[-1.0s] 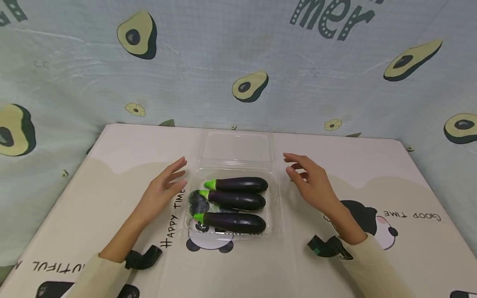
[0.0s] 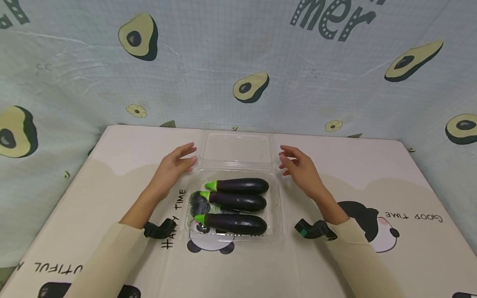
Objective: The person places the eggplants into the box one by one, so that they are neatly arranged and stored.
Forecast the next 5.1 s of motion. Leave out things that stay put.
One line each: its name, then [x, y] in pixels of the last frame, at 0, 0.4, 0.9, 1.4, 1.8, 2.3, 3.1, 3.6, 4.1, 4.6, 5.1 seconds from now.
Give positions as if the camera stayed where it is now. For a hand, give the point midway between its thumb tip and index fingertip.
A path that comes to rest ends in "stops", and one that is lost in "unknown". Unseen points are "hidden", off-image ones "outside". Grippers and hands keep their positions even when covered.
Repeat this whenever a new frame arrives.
clear plastic box's hinged lid: [237, 149] [237, 149] [237, 148] [238, 144] [238, 136] [239, 129] [240, 128] [240, 130] [238, 136] [236, 143] [236, 153]
left hand: [192, 151] [194, 152] [196, 154] [197, 153] [196, 152] [193, 150] [189, 152] [188, 153] [187, 158] [186, 164] [184, 173]
right hand: [277, 153] [273, 155] [272, 158] [272, 156] [274, 153] [277, 149] [280, 152] [281, 156] [283, 164] [283, 171] [286, 177]

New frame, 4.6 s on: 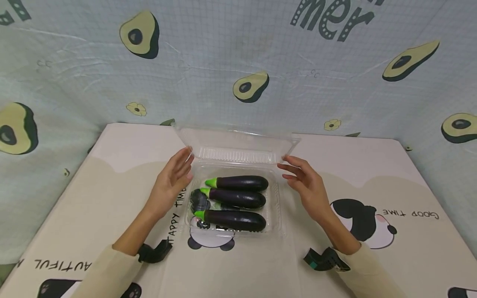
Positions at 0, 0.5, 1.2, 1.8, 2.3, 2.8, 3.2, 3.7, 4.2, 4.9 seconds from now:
clear plastic box's hinged lid: [237, 141] [237, 151] [236, 168] [238, 182] [237, 189] [237, 193] stops
left hand: [187, 161] [184, 171] [181, 179] [181, 182] [181, 184] [182, 187] [179, 192] [183, 207] [185, 208] [186, 210]
right hand: [283, 169] [285, 175] [287, 183] [288, 188] [286, 194] [282, 197] [282, 197] [282, 197] [285, 208] [281, 214]

